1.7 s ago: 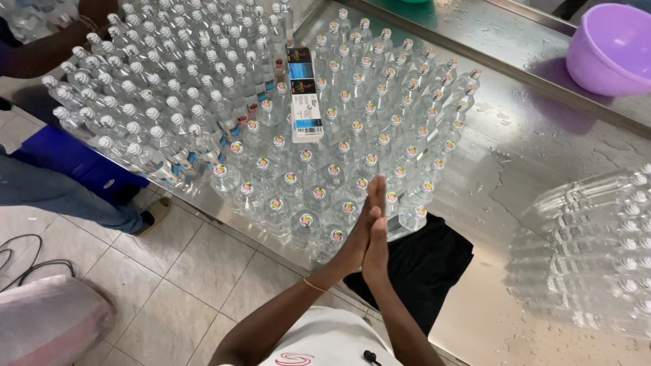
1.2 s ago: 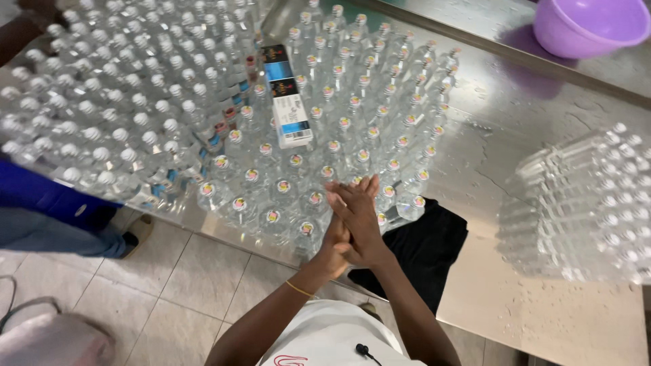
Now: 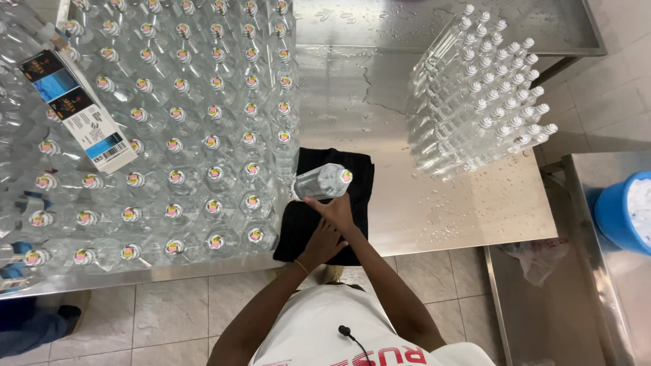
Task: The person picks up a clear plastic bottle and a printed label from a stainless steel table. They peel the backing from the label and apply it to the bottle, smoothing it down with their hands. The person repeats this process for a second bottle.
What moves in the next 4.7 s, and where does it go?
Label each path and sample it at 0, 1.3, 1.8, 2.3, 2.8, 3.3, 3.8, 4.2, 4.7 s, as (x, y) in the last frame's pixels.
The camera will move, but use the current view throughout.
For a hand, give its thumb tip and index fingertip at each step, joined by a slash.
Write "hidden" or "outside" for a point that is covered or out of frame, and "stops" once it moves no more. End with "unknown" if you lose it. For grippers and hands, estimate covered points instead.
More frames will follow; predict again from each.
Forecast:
clear plastic bottle: (320, 183) (346, 198) (347, 199) (351, 206) stops
printed black, blue and white label: (76, 110) (76, 110) (76, 110) (75, 108) (41, 119) (265, 185) (310, 214) (367, 190) (391, 176)
folded black cloth: (325, 206) (344, 206) stops
left hand: (360, 244)/(355, 223) (337, 236)/(331, 219) (110, 107)/(13, 111) (109, 106)/(27, 106) (29, 106)/(29, 127) (264, 204)/(264, 185) (303, 233)/(307, 218) (368, 213)/(364, 188) (377, 193)/(378, 176)
right hand: (300, 201)/(326, 177) (341, 197)/(360, 195) (350, 197)/(357, 210) (360, 192)/(366, 193) (369, 200)/(376, 200) (304, 168)/(292, 140) (360, 162)/(345, 175) (415, 164)/(400, 174) (413, 198)/(415, 184)

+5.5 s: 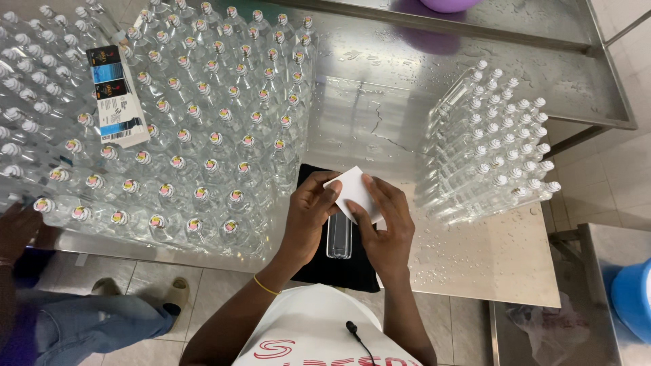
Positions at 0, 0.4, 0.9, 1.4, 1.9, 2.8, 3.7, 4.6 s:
printed black, blue and white label: (354, 193) (352, 196) (348, 204) (352, 205) (339, 192) (365, 223) (363, 227) (361, 221)
left hand: (338, 190)/(344, 181) (341, 190)/(348, 187) (339, 193)/(344, 186) (339, 193)/(343, 188) (283, 170)/(286, 165) (367, 226)/(365, 189) (369, 221)/(369, 210) (370, 217)/(371, 208)
right hand: (351, 208)/(369, 182) (351, 205)/(365, 182) (357, 205)/(357, 182) (367, 206)/(362, 186) (377, 228)/(380, 210) (404, 220)/(406, 203) (378, 223)/(374, 215) (380, 224)/(381, 214)

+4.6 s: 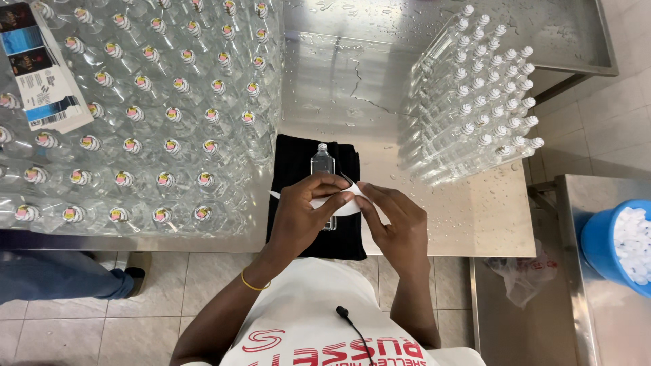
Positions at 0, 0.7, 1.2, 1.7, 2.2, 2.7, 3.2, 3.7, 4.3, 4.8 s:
printed black, blue and white label: (341, 202) (344, 214) (360, 203) (366, 189) (382, 184) (367, 184) (358, 190) (352, 186) (346, 195) (349, 216)
left hand: (349, 198)/(351, 187) (353, 204)/(350, 198) (341, 216)/(346, 197) (338, 219)/(342, 194) (329, 223)/(342, 189) (346, 227)/(345, 193) (348, 192)/(348, 177) (343, 191)/(345, 182) (341, 188)/(343, 181) (329, 180)/(336, 172)
right hand: (361, 204)/(361, 194) (361, 208)/(357, 203) (415, 174)/(412, 169) (411, 167)/(421, 168) (429, 164)/(436, 167) (397, 180)/(420, 162) (360, 209)/(373, 181) (346, 199)/(357, 174) (350, 197)/(348, 175) (347, 197)/(350, 169)

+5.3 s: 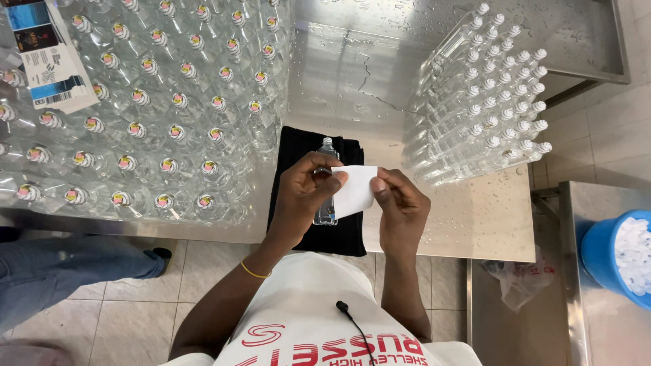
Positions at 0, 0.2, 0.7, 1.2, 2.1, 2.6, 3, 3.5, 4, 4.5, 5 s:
printed black, blue and white label: (353, 189) (348, 198) (356, 195) (357, 207) (358, 212) (355, 205) (353, 196) (402, 198) (448, 206) (427, 193) (367, 175)
left hand: (343, 180)/(341, 170) (338, 176)/(343, 168) (350, 187)/(363, 175) (361, 194)/(369, 182) (362, 195)/(365, 189) (356, 189)/(359, 181) (350, 181)/(351, 177) (343, 155)/(348, 160) (448, 184)/(448, 191) (425, 194)/(425, 191) (403, 194)/(402, 192)
right hand: (379, 187)/(379, 174) (381, 186)/(375, 178) (375, 189)/(376, 180) (368, 195)/(370, 190) (364, 197)/(366, 192) (363, 193)/(363, 188) (361, 190)/(362, 185) (432, 202)/(432, 199) (468, 206)/(468, 198) (437, 202)/(438, 195) (411, 202)/(407, 195)

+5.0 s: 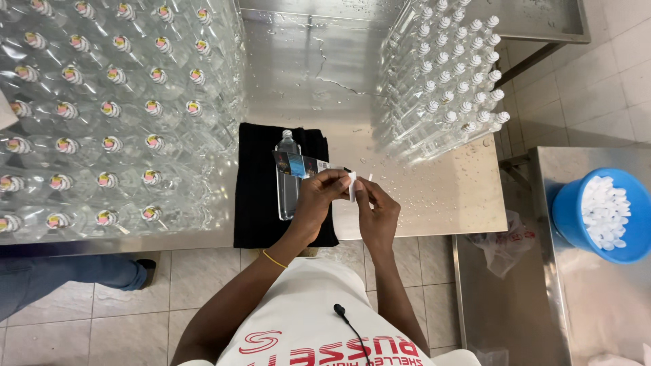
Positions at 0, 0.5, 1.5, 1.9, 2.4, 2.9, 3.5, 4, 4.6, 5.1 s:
printed black, blue and white label: (313, 168) (311, 181) (262, 155) (288, 154) (319, 151) (318, 152) (296, 180) (263, 153) (285, 167) (294, 175)
left hand: (350, 184)/(352, 181) (278, 177)/(284, 176) (237, 152)/(250, 148) (272, 150)/(276, 147) (263, 162)/(273, 157) (285, 201)/(291, 199) (288, 159)/(290, 144) (255, 152)/(261, 156) (251, 187)/(260, 190) (282, 187)/(279, 193)
right hand: (359, 191)/(356, 184) (395, 187)/(387, 185) (423, 196)/(437, 191) (299, 175)/(305, 155) (341, 156)/(346, 145) (336, 155)/(340, 151) (305, 161)/(302, 138) (319, 177)/(321, 169) (303, 172)/(304, 164) (317, 177)/(320, 183)

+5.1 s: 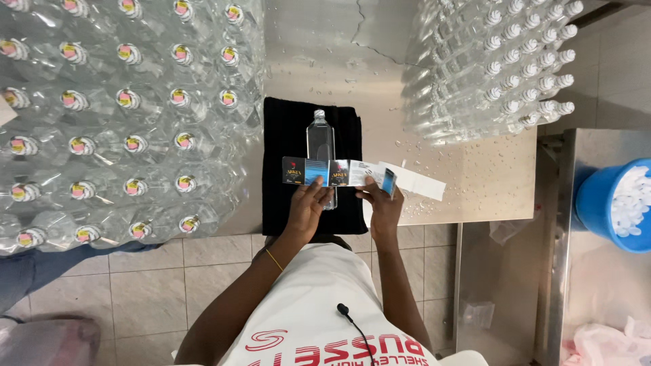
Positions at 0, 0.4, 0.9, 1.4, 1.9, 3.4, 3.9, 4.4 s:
printed black, blue and white label: (339, 174) (331, 150) (323, 143) (321, 137) (321, 137) (321, 138) (322, 137) (333, 158)
left hand: (322, 184)/(318, 189) (312, 154)/(305, 153) (301, 147)/(298, 153) (300, 138)/(296, 142) (300, 136)/(296, 141) (303, 134)/(298, 138) (309, 135)/(305, 136) (316, 138)/(310, 143)
right hand: (367, 181)/(369, 186) (354, 154)/(356, 155) (347, 143)/(350, 141) (345, 133)/(343, 143) (346, 138)/(344, 142) (342, 138)/(344, 142) (336, 137)/(338, 143) (352, 146)/(356, 141)

